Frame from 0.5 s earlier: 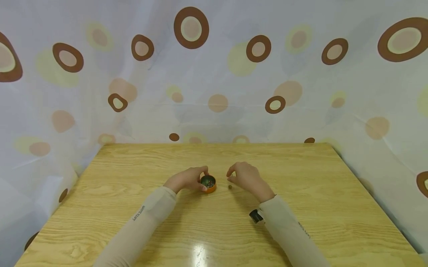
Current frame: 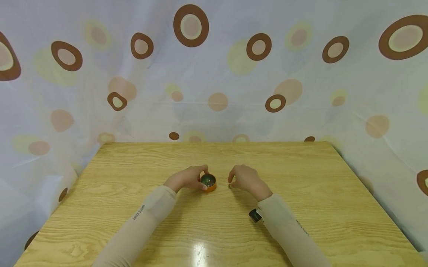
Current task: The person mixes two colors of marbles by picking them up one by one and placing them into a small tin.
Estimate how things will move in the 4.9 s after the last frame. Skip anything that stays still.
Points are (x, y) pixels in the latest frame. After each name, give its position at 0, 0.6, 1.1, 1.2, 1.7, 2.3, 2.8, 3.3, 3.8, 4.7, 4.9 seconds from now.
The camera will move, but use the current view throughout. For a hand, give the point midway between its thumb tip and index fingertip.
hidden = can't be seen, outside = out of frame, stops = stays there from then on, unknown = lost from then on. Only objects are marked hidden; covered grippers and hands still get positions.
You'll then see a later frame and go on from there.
dark glass marble: (230, 186) (230, 186) (229, 182) (227, 179) (223, 170) (219, 171) (213, 177) (212, 180) hidden hidden hidden
right hand: (233, 183) (234, 184) (232, 180) (231, 177) (227, 169) (223, 170) (218, 176) (217, 177) (217, 177) (225, 168) (228, 166)

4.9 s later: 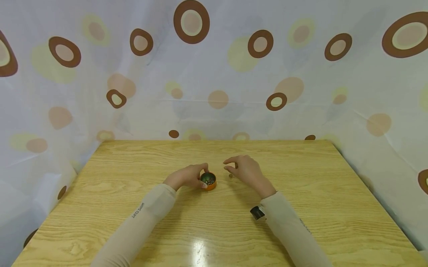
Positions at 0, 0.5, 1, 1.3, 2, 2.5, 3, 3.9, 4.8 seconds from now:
right hand: (228, 165) (234, 163) (237, 166) (238, 169) (238, 172) stops

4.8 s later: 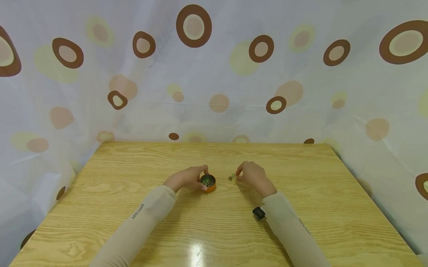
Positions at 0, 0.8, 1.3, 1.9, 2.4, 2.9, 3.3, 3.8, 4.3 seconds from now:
clear glass marble: (237, 177) (225, 169) (216, 174) (210, 177) hidden hidden hidden hidden hidden
right hand: (240, 176) (229, 169) (221, 172) (214, 176) (215, 175) (223, 173) (230, 169) (235, 169) (237, 172)

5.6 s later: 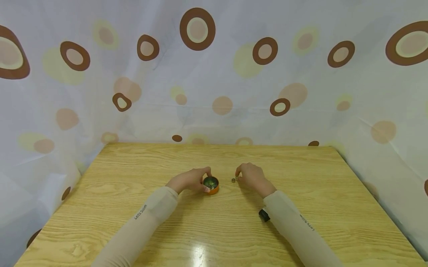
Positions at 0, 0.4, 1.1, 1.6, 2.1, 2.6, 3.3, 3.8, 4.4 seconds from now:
pale green glass marble: (237, 177) (238, 177) (234, 176) (226, 176) (220, 178) (216, 181) hidden hidden hidden
right hand: (241, 177) (241, 176) (237, 175) (230, 175) (224, 177) (220, 180) (220, 180) (225, 176) (234, 172)

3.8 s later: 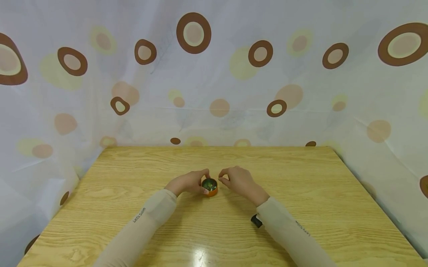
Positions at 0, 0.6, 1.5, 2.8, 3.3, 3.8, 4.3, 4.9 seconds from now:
dark green glass marble: (232, 182) (232, 182) (232, 182) (231, 182) (224, 180) (222, 180) (217, 178) (213, 179)
right hand: (224, 177) (232, 173) (235, 179) (234, 180) (229, 178) (225, 179) (221, 177) (217, 178)

